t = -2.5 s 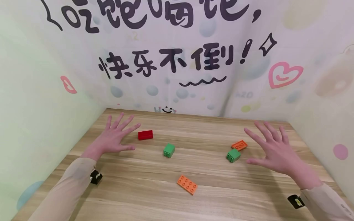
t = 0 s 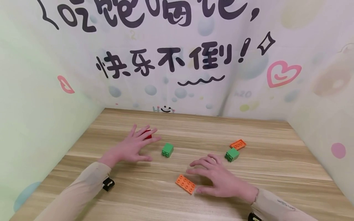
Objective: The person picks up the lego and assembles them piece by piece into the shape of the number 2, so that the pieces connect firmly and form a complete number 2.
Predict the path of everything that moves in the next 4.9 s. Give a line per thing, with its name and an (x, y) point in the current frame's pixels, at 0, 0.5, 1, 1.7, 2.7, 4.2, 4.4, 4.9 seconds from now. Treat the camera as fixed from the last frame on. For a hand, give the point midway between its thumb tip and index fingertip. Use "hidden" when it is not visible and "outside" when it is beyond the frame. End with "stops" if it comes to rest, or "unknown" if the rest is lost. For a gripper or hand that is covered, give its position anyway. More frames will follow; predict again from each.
flat orange lego plate: (185, 184) (185, 184) (186, 184) (188, 181) (194, 175) (195, 171) stops
left hand: (156, 149) (160, 151) (163, 152) (167, 152) (168, 152) (172, 144) stops
right hand: (190, 181) (186, 188) (186, 185) (189, 182) (196, 174) (199, 171) stops

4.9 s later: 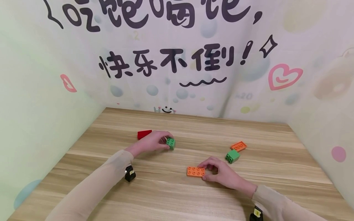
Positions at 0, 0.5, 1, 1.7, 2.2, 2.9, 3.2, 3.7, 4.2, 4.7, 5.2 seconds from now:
green square lego brick: (171, 144) (169, 146) (170, 147) (175, 152) (180, 154) (186, 159) (188, 161) (189, 164) stops
left hand: (171, 144) (170, 146) (171, 147) (177, 151) (181, 154) (186, 159) (189, 161) (190, 163) stops

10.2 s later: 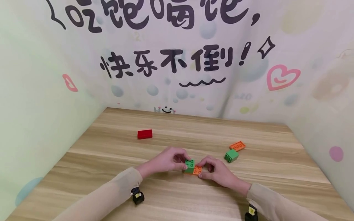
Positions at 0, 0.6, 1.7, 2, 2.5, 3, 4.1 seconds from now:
left hand: (189, 165) (189, 164) (188, 160) (188, 160) (188, 160) (179, 146) (157, 131)

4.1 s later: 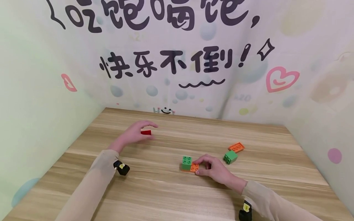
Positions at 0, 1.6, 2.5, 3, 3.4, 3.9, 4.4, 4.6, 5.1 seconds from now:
long red lego brick: (145, 133) (146, 133) (150, 133) (150, 133) (152, 132) (153, 130) (154, 130) (155, 129) (157, 128)

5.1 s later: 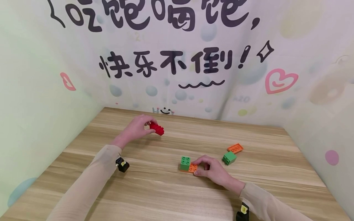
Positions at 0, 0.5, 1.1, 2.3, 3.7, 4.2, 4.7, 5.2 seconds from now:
long red lego brick: (157, 128) (159, 128) (162, 128) (173, 135) (187, 154) (190, 158) stops
left hand: (156, 128) (156, 127) (159, 127) (168, 135) (182, 154) (185, 157) stops

